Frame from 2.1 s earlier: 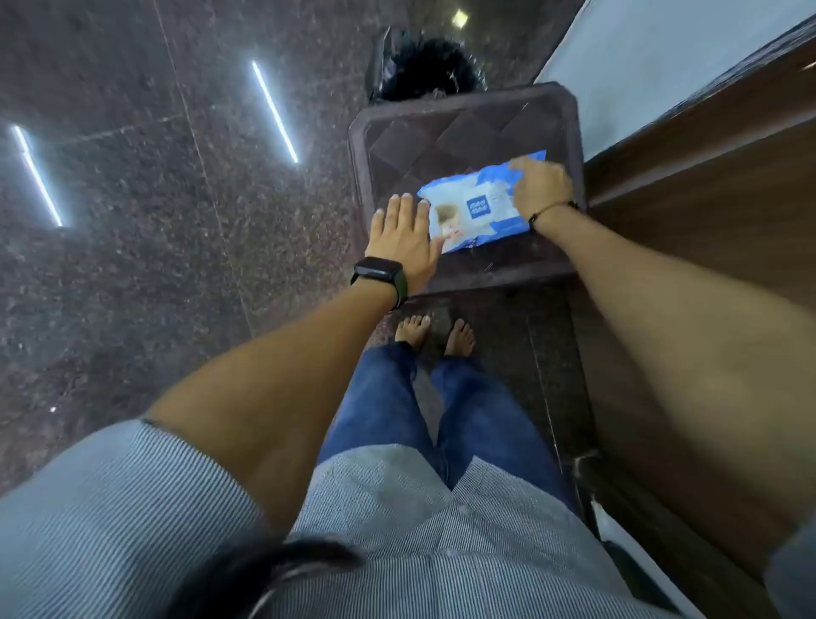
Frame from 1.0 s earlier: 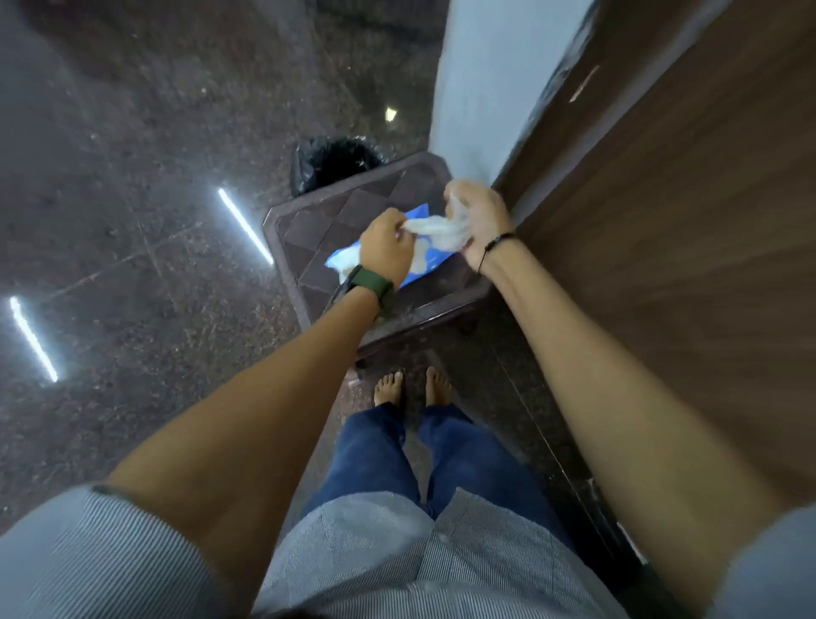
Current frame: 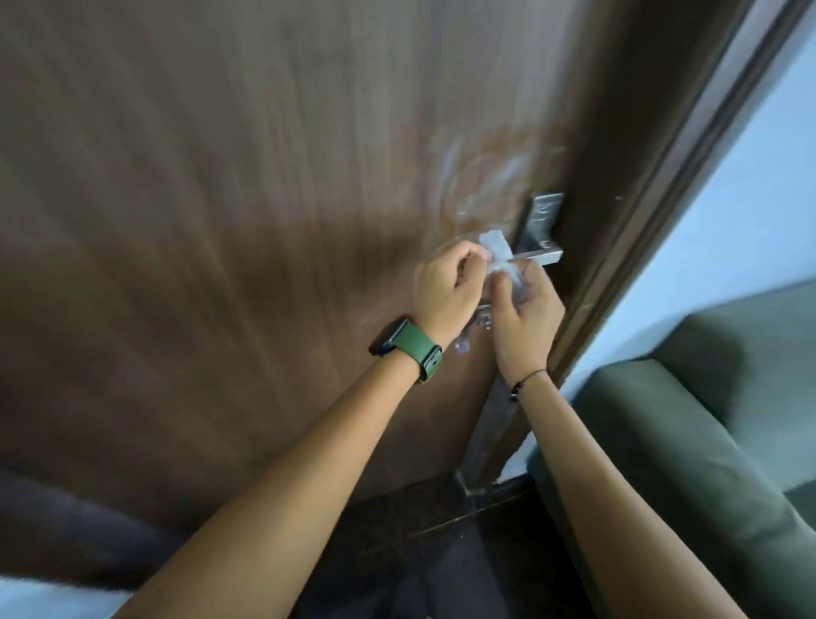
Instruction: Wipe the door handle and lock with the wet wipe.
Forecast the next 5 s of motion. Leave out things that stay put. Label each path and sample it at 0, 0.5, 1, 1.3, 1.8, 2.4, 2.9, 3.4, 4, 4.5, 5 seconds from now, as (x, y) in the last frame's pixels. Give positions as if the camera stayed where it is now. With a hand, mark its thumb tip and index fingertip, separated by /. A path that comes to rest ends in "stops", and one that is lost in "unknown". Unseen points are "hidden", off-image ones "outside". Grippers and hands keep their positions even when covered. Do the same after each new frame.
white wet wipe: (500, 259) (557, 237) (539, 236) (539, 237) (550, 239) (549, 275) (545, 275) (538, 239) (536, 238) (535, 237) (543, 232)
left hand: (473, 257)/(486, 264) (506, 208)/(510, 254) (497, 216)/(517, 254) (497, 225)/(508, 263) (499, 229)/(502, 266) (500, 226)/(497, 262) (503, 223)/(495, 260) (499, 227)/(499, 264) (496, 229)/(496, 271) (492, 230)/(496, 263) (496, 228)/(507, 257)
right hand: (503, 272)/(497, 286) (570, 241)/(558, 227) (555, 231)/(551, 242) (558, 238)/(551, 243) (559, 234)/(555, 252) (556, 241)/(537, 258) (547, 231)/(531, 247) (559, 240)/(555, 242) (532, 240)/(537, 239) (537, 243)/(552, 224) (556, 228)/(552, 237)

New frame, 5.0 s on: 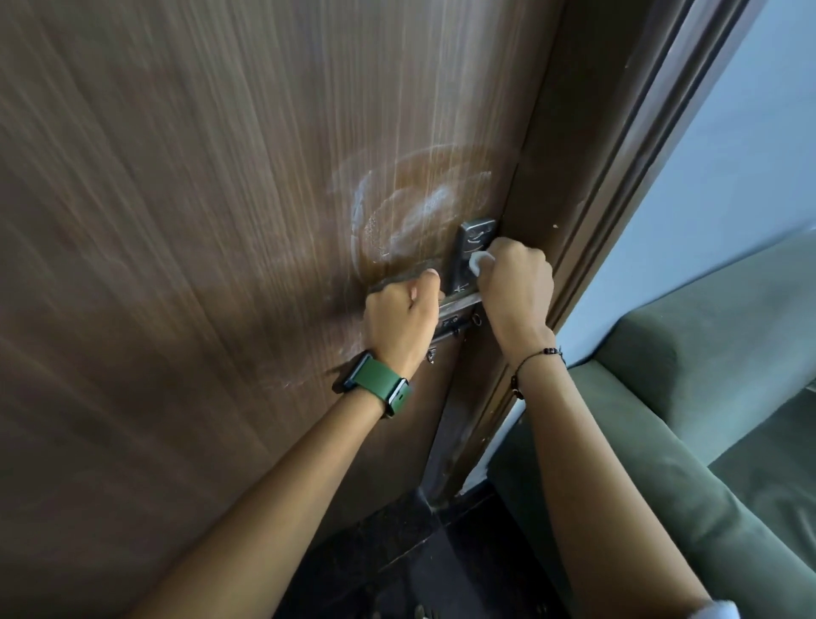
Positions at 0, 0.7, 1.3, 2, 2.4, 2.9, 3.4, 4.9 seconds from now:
white wet wipe: (479, 262) (488, 316) (460, 314) (452, 312) (481, 299) (447, 314) (472, 293) (436, 316)
left hand: (427, 269)/(444, 299) (424, 269)/(447, 285) (428, 272)/(449, 289) (428, 274)/(447, 286) (424, 269)/(449, 288) (418, 263)/(444, 289) (406, 258)/(430, 272) (411, 343)/(424, 331)
right hand: (493, 257)/(490, 266) (495, 289)/(469, 280) (454, 290)/(447, 287) (459, 299)/(457, 287) (497, 287)/(488, 281) (460, 310)/(452, 316) (480, 293)/(478, 292) (430, 321)/(430, 300)

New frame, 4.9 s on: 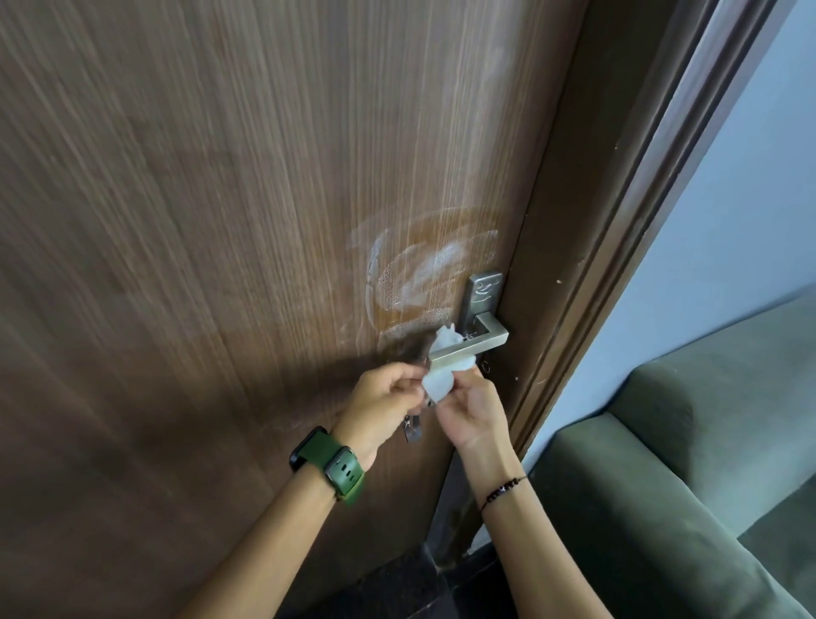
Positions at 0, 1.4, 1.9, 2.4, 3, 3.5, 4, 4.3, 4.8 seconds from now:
white wet wipe: (445, 362) (463, 339) (443, 359) (433, 337) (453, 333) (426, 353) (504, 349) (446, 356) (440, 376)
left hand: (419, 388)/(433, 378) (382, 354)/(410, 371) (366, 358)/(400, 375) (377, 354)/(409, 371) (393, 354)/(423, 373) (379, 364)/(407, 383) (399, 373)/(420, 369) (406, 384)/(427, 368) (406, 388)/(427, 368)
right hand: (439, 367)/(439, 347) (457, 352)/(454, 338) (433, 363)/(427, 343) (455, 361)/(450, 349) (461, 354)/(465, 330) (432, 366)/(419, 361) (498, 349)/(507, 335) (447, 368)/(442, 370) (427, 378)/(422, 370)

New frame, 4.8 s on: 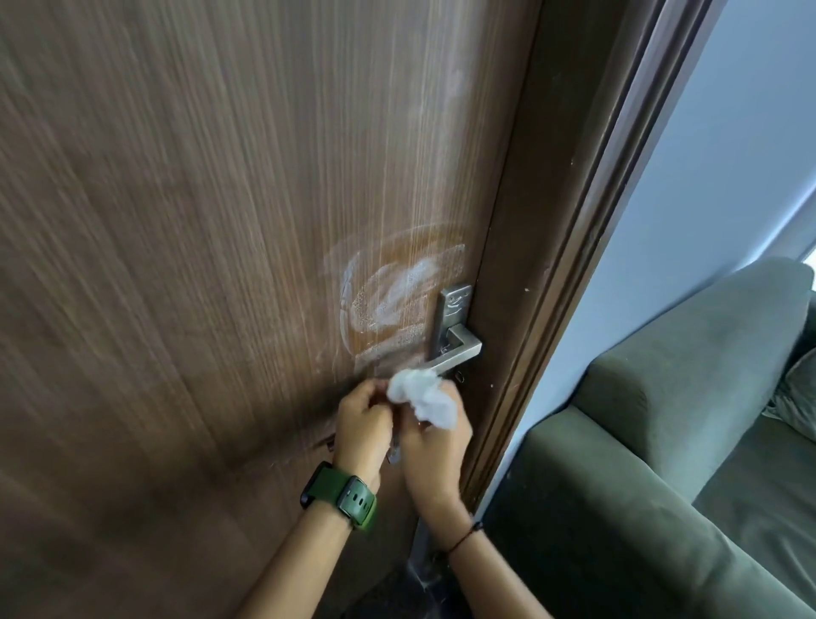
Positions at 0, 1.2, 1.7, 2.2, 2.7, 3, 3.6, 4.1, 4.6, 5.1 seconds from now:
white wet wipe: (422, 394) (481, 348) (480, 354) (473, 285) (460, 312) (452, 322) (436, 324) (461, 283) (463, 285) (457, 316)
left hand: (386, 411)/(407, 388) (419, 375)/(404, 391) (422, 373)/(408, 389) (421, 370)/(423, 374) (418, 369)/(418, 372) (418, 370)/(418, 376) (417, 372)/(416, 377) (417, 375)/(418, 383) stops
right hand: (408, 398)/(404, 391) (495, 362)/(481, 343) (485, 359)/(468, 352) (488, 293)/(482, 293) (472, 321)/(464, 324) (459, 319)/(456, 323) (441, 325)/(443, 337) (478, 303)/(461, 299) (482, 300)/(466, 295) (472, 334)/(455, 326)

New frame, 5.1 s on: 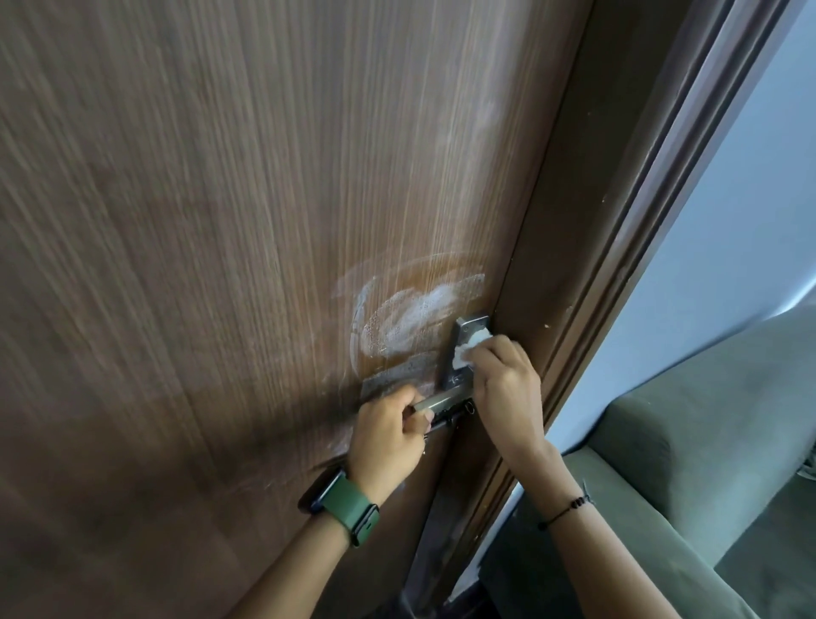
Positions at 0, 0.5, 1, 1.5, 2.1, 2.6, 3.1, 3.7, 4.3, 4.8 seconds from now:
white wet wipe: (472, 346) (449, 341) (485, 330) (455, 381) (456, 381) (457, 380) (469, 382) (483, 385) (480, 373) (482, 362)
right hand: (485, 365)/(469, 356) (459, 346)/(460, 355) (510, 341)/(491, 348) (451, 398)/(459, 384) (451, 402)/(453, 406) (469, 387)/(469, 390) (473, 393)/(469, 395) (495, 386)/(493, 371) (467, 387)/(468, 378) (470, 392)/(468, 396)

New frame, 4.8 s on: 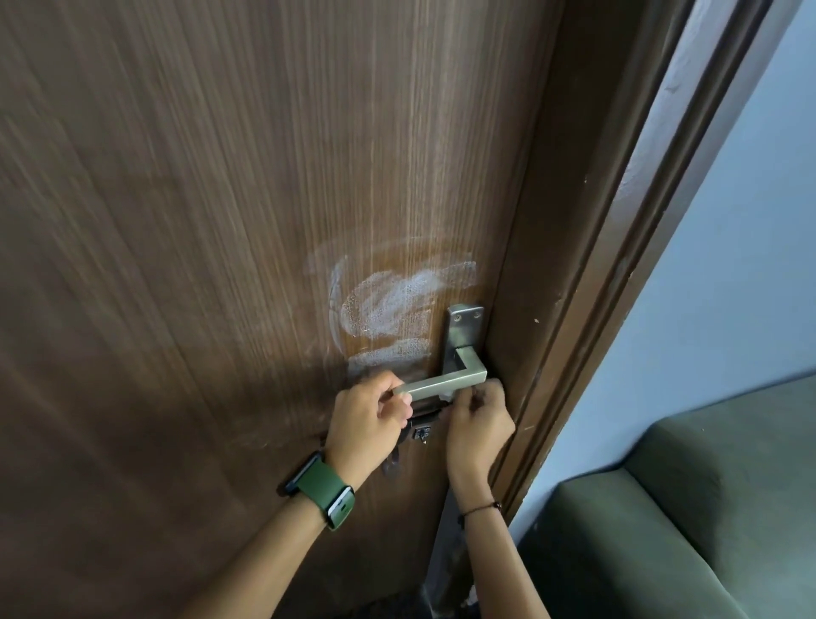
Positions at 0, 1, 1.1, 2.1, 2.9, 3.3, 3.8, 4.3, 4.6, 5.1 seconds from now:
white wet wipe: (480, 356) (479, 329) (477, 325) (462, 314) (469, 338) (463, 340) (461, 341) (439, 288) (449, 269) (449, 274)
brown wooden door: (249, 294) (249, 294) (249, 294) (249, 294) (249, 294) (249, 294) (281, 268) (272, 224) (287, 199) (281, 202)
metal lever door handle: (442, 383) (442, 383) (442, 383) (442, 383) (453, 383) (449, 386) (447, 385) (428, 326) (424, 309) (426, 308)
left hand: (402, 392)/(409, 405) (405, 390)/(404, 397) (404, 390)/(404, 398) (404, 384)/(407, 387) (453, 389)/(439, 412) (454, 386)/(447, 395) (466, 392)/(455, 401) (418, 329)/(422, 329) (427, 312)/(415, 316) (433, 308)/(412, 317)
right hand: (469, 386)/(463, 390) (493, 336)/(488, 332) (490, 321)/(486, 327) (480, 320)/(474, 333) (483, 341)/(480, 332) (476, 340)/(472, 332) (474, 339)/(470, 331) (455, 292)/(448, 271) (466, 269)/(460, 258) (457, 263)/(450, 255)

